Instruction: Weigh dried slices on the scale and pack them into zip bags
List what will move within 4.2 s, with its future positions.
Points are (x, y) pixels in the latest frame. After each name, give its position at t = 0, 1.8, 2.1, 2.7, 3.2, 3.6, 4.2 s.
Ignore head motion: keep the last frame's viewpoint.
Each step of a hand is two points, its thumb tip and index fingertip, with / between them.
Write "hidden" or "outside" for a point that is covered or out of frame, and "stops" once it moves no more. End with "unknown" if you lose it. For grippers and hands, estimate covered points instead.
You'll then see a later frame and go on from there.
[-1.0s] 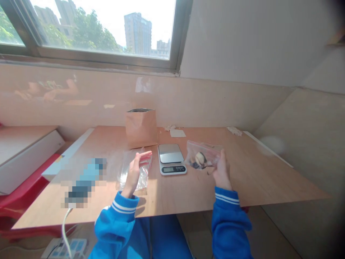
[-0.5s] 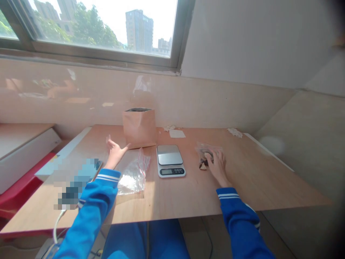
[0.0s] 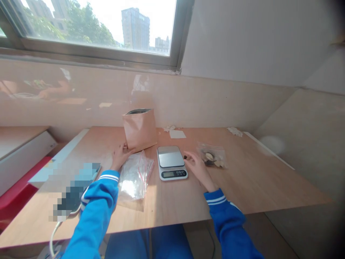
handful of dried slices: hidden hidden hidden (164, 154) (176, 152) (174, 153) hidden

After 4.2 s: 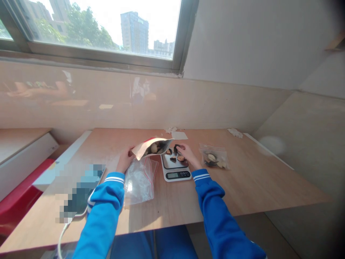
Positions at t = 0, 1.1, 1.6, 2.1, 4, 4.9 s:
brown kraft paper pouch: (150, 148) (150, 147) (150, 149) (151, 150) (151, 149) (149, 141)

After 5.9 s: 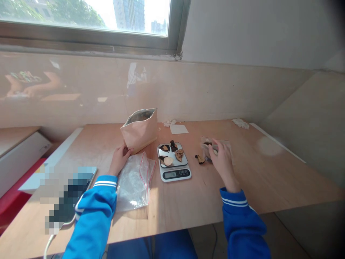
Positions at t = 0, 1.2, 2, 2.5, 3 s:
curved dark-rimmed dried slice: (200, 158) (168, 150) hidden hidden hidden
left hand: (132, 149)/(131, 148) (132, 150)/(130, 149) (130, 150)/(127, 154) (120, 153)/(120, 153) (143, 172)/(140, 170)
right hand: (210, 146)/(210, 140) (175, 148)/(167, 147) (200, 170)/(193, 169) stops

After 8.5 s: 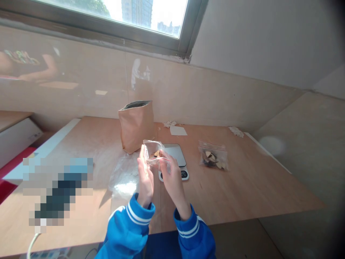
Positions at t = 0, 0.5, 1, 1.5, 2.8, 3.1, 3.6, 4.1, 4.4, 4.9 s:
clear zip bag with red seal: (154, 157) (165, 169) (158, 174) (166, 180) (156, 171) (148, 168) (160, 177) (169, 187) (167, 187) (164, 184)
handful of dried slices: (157, 155) (166, 171) (156, 175) (165, 181) (156, 174) (148, 171) (158, 183) (172, 187) (167, 189) (165, 187)
left hand: (137, 157)/(141, 145) (151, 156)/(153, 154) (144, 155)/(146, 157) (146, 158)/(153, 156) (165, 187)/(157, 170) (156, 184)/(148, 168) (159, 196)/(152, 171) (151, 181)/(152, 180) (148, 173)/(148, 174) (146, 174)/(144, 172)
right hand: (161, 160)/(159, 151) (178, 159)/(168, 157) (173, 169)/(167, 169) (187, 170)/(181, 172) (174, 189)/(173, 191) (190, 182)/(189, 185) (180, 173)/(176, 173) (190, 173)/(185, 169) (187, 173)/(184, 167) (186, 174)/(181, 172)

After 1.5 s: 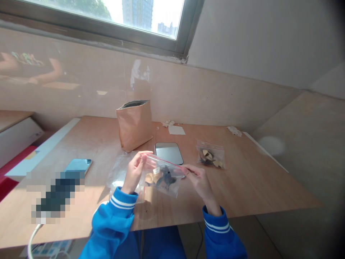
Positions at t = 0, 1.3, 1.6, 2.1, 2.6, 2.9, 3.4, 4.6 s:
clear zip bag with red seal: (163, 176) (153, 168) (145, 166) (157, 174) (166, 183) (164, 184) stops
handful of dried slices: (161, 178) (153, 171) (146, 168) (155, 180) (168, 183) (164, 186) stops
left hand: (143, 155)/(150, 153) (161, 183)/(154, 168) (153, 180)/(145, 165) (156, 191)/(150, 168) (148, 177)/(149, 177) (146, 170)/(146, 172) (144, 171)/(142, 169) (150, 176)/(148, 174)
right hand: (183, 167)/(177, 169) (170, 186)/(170, 187) (186, 179)/(185, 182) (176, 170)/(173, 170) (186, 170)/(181, 167) (184, 171)/(182, 165) (183, 172)/(179, 169) (181, 173)/(178, 170)

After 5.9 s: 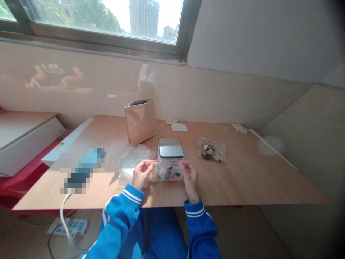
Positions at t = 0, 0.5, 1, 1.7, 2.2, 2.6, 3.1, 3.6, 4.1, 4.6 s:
left hand: (155, 164)/(153, 164) (158, 166)/(157, 164) (158, 164)/(155, 164) (160, 166)/(158, 167) (161, 166)/(159, 166) (162, 167)/(159, 168) (160, 167)/(158, 167) (163, 169)/(163, 170) (163, 167)/(160, 171) (159, 164)/(160, 167)
right hand: (180, 164)/(179, 163) (177, 164)/(176, 163) (177, 164)/(177, 165) (174, 166)/(173, 166) (172, 167)/(169, 167) (172, 166)/(171, 167) (168, 167)/(167, 167) (165, 169)/(164, 166) (165, 166)/(162, 168) (165, 167)/(166, 166)

